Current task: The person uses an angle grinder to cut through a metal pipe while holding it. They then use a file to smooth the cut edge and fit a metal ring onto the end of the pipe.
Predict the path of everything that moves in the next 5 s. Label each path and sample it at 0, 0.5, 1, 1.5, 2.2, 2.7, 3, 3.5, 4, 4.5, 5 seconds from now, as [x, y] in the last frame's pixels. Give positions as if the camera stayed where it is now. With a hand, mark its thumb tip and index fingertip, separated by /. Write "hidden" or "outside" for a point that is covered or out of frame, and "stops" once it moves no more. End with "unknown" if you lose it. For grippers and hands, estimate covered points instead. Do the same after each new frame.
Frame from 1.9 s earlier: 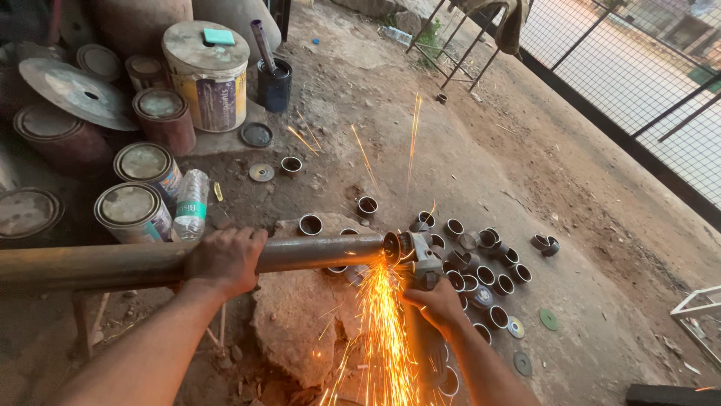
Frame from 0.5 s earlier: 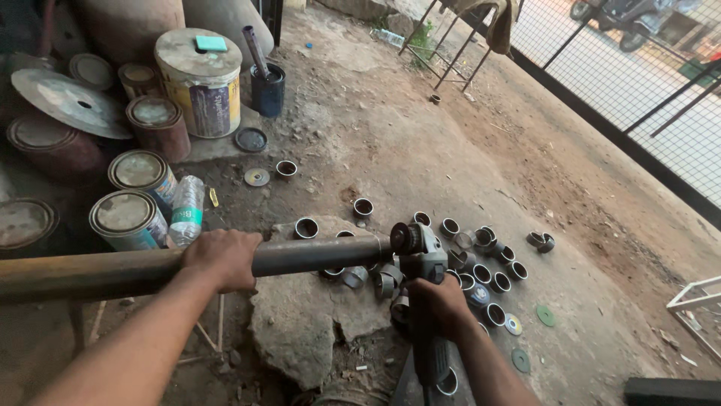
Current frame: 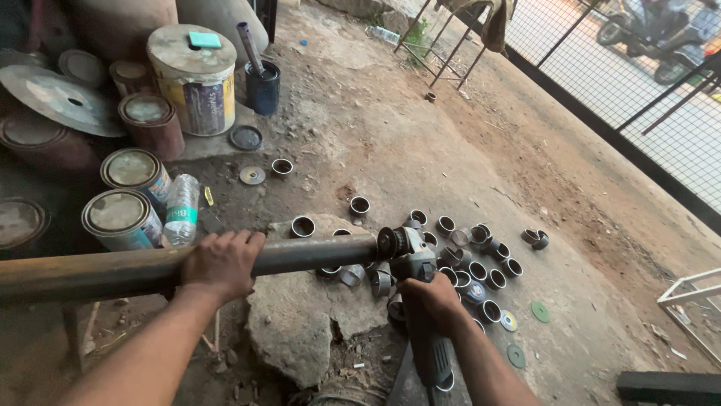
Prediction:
left hand: [244, 261]/[256, 246] [245, 261]/[253, 245] [247, 262]/[253, 247] [247, 264]/[253, 246] [249, 266]/[254, 246] [248, 264]/[254, 246] [244, 268]/[252, 251] [249, 266]/[258, 245] [249, 267]/[256, 246] [253, 270]/[256, 249] [254, 275]/[254, 250]

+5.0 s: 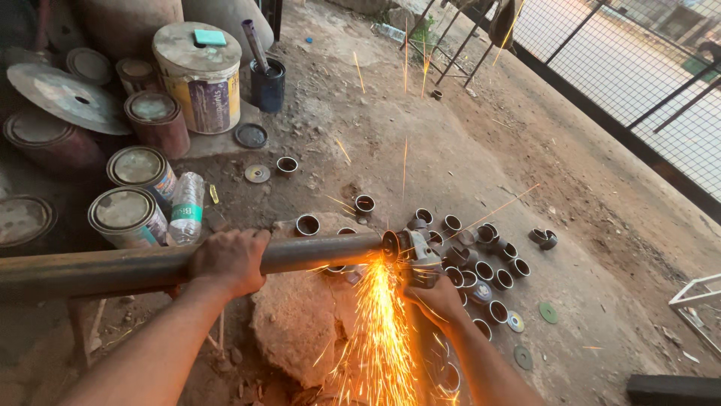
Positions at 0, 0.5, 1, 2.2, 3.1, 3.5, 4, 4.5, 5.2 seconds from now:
left hand: [258, 272]/[258, 247] [259, 272]/[259, 244] [258, 271]/[259, 246] [255, 255]/[268, 240] [258, 261]/[273, 236] [258, 265]/[267, 243] [258, 272]/[266, 245] [258, 276]/[264, 247] [258, 278]/[266, 248]

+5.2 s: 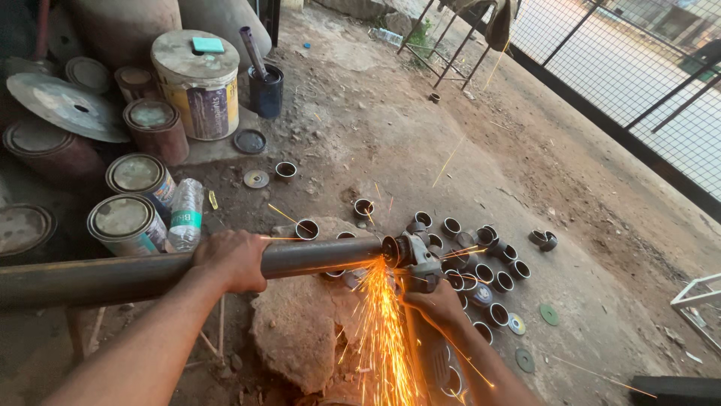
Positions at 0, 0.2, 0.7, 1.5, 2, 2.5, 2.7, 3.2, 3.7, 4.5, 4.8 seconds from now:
left hand: [257, 284]/[264, 253] [257, 284]/[262, 253] [249, 263]/[261, 246] [256, 253]/[264, 238] [251, 256]/[262, 241] [253, 265]/[262, 249] [251, 265]/[260, 251] [254, 274]/[260, 249] [255, 276]/[260, 251] [254, 281]/[258, 253] [255, 284]/[258, 250]
right hand: [404, 298]/[409, 287] [405, 299]/[405, 289] [413, 284]/[416, 291] [406, 287]/[409, 291] [405, 287]/[411, 290] [406, 288]/[410, 285] [408, 291]/[414, 292] [406, 290]/[410, 288] [405, 291]/[416, 277] stops

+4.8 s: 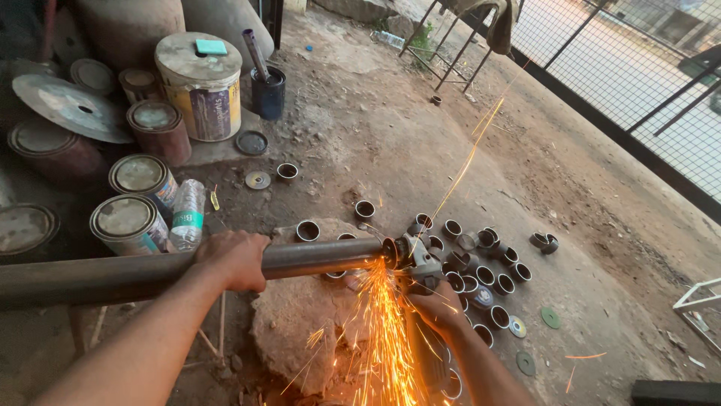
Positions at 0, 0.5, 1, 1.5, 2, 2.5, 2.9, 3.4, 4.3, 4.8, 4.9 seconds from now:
left hand: [257, 286]/[261, 252] [256, 285]/[259, 253] [254, 269]/[263, 257] [253, 265]/[265, 253] [258, 266]/[266, 251] [261, 280]/[263, 255] [258, 277]/[264, 254] [253, 279]/[262, 255] [259, 267]/[268, 251] stops

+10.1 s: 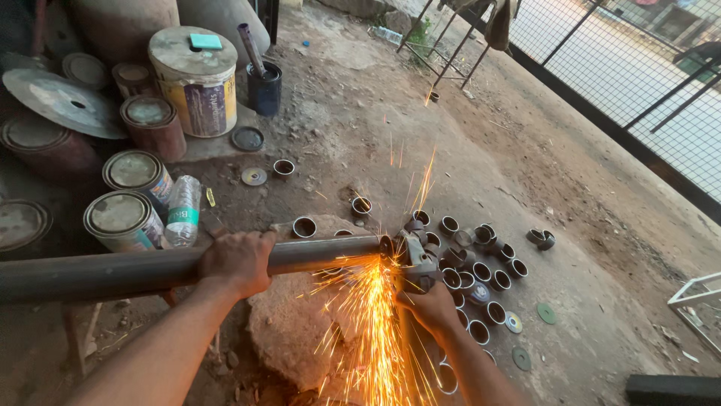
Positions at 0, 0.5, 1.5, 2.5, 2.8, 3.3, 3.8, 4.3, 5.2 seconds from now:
left hand: [263, 274]/[270, 243] [260, 266]/[264, 250] [260, 267]/[272, 243] [260, 265]/[274, 240] [265, 268]/[276, 239] [268, 269]/[275, 240] [271, 275]/[274, 238] [270, 275]/[272, 242] [266, 289]/[253, 245]
right hand: [399, 299]/[405, 288] [405, 287]/[409, 291] [408, 291]/[411, 291] [406, 291]/[411, 293] [405, 291]/[410, 292] [406, 293]/[410, 295] [402, 292]/[404, 284] [401, 294]/[406, 271] [402, 296]/[406, 295]

